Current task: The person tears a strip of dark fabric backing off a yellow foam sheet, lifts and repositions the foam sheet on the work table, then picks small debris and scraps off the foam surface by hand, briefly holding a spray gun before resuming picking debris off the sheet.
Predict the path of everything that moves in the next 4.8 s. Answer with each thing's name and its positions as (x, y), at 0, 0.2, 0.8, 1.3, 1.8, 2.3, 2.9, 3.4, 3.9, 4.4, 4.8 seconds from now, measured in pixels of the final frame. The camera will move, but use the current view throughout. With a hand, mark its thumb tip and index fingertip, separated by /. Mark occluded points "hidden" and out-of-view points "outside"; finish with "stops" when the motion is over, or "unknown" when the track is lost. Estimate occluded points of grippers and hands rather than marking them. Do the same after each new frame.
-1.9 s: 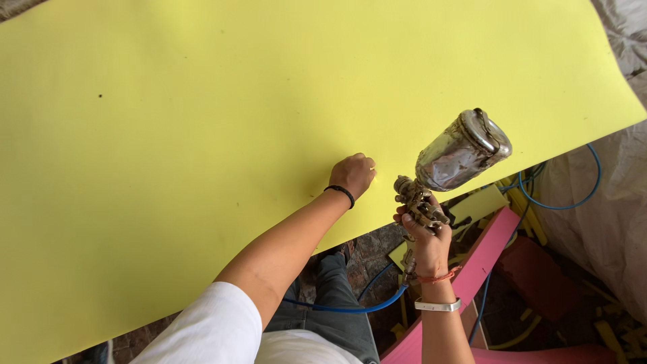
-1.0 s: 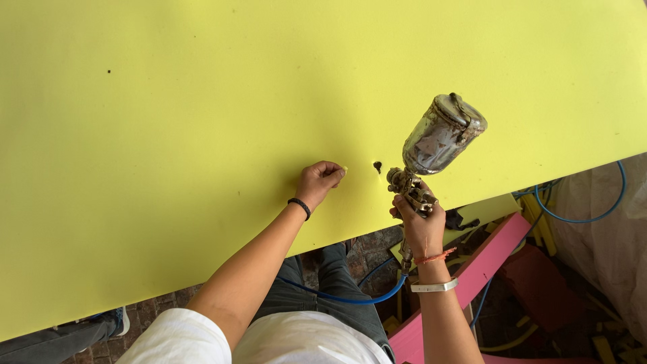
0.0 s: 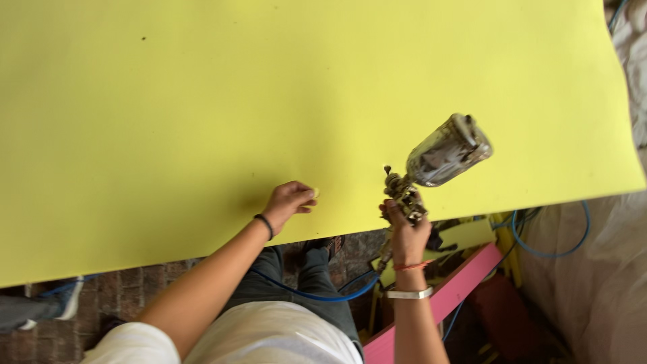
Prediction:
metal spray gun: (433, 167) (356, 146) outside outside outside outside outside hidden hidden hidden hidden
small yellow foam scrap: (315, 192) (248, 192) outside outside outside outside outside (314, 319) (395, 255) (403, 196) (392, 180)
left hand: (311, 192)/(312, 193) (244, 192)/(244, 196) outside outside outside outside outside (303, 318)/(310, 309) (391, 246)/(397, 241) (376, 194)/(377, 190) (377, 192)/(381, 187)
right hand: (390, 201)/(404, 185) (328, 186)/(338, 167) outside outside outside outside outside (315, 328)/(321, 312) (404, 261)/(400, 259) (411, 198)/(408, 200) (398, 180)/(400, 185)

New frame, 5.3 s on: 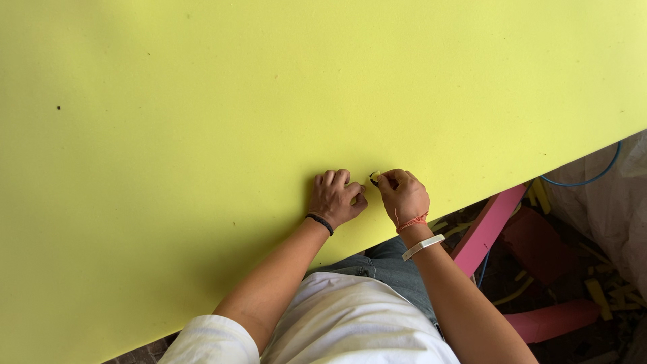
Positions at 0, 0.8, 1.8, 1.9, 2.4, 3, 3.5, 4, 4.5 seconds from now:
left hand: (359, 196)/(356, 194) (363, 196)/(360, 194) (377, 179)/(369, 167) (376, 176)/(368, 168) (377, 213)/(372, 179) (378, 172)/(372, 164) (375, 182)/(371, 176) (365, 190)/(367, 174) (374, 213)/(373, 180)
right hand: (380, 177)/(384, 180) (379, 177)/(390, 184) (389, 186)/(392, 184) (392, 190)/(391, 182) (389, 202)/(383, 179) (388, 193)/(389, 175) (384, 187)/(385, 176) (390, 194)/(388, 179) (389, 203)/(382, 182)

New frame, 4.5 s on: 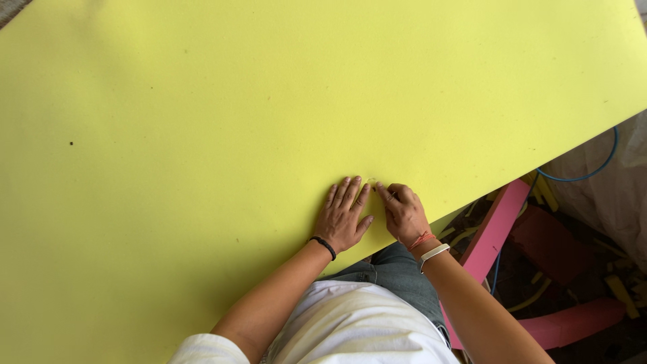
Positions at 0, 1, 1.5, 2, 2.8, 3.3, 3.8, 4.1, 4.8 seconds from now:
left hand: (373, 216)/(368, 183) (341, 213)/(327, 185) (321, 264)/(295, 251) (281, 318)/(275, 310) (244, 272)/(242, 265) (239, 228)/(241, 230) (339, 314)/(337, 298) (279, 313)/(281, 307) (131, 197)/(105, 186)
right hand: (386, 204)/(377, 184) (382, 194)/(381, 165) (359, 188)/(348, 170) (289, 238)/(279, 224) (363, 268)/(359, 265) (326, 241)/(337, 241) (327, 228)/(333, 220) (310, 299)/(328, 274) (212, 258)/(215, 235)

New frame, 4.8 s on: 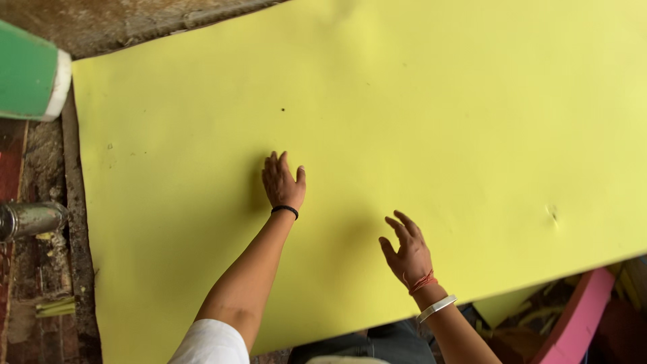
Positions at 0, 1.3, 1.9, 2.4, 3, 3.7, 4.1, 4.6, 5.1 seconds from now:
left hand: (301, 168)/(284, 152) (281, 147)/(268, 142) (149, 143)/(138, 143) (161, 140)/(159, 144) (122, 135)/(119, 136) (140, 100)/(141, 100) (152, 100)/(156, 105) (136, 157)/(142, 160) (108, 323)/(115, 318)
right hand: (381, 238)/(388, 217) (271, 126)/(275, 125) (231, 129)/(235, 129) (205, 137)/(207, 138) (205, 137)/(207, 137) (203, 137)/(206, 137) (204, 138)/(207, 139) (203, 134)/(205, 134) (177, 206)/(174, 206)

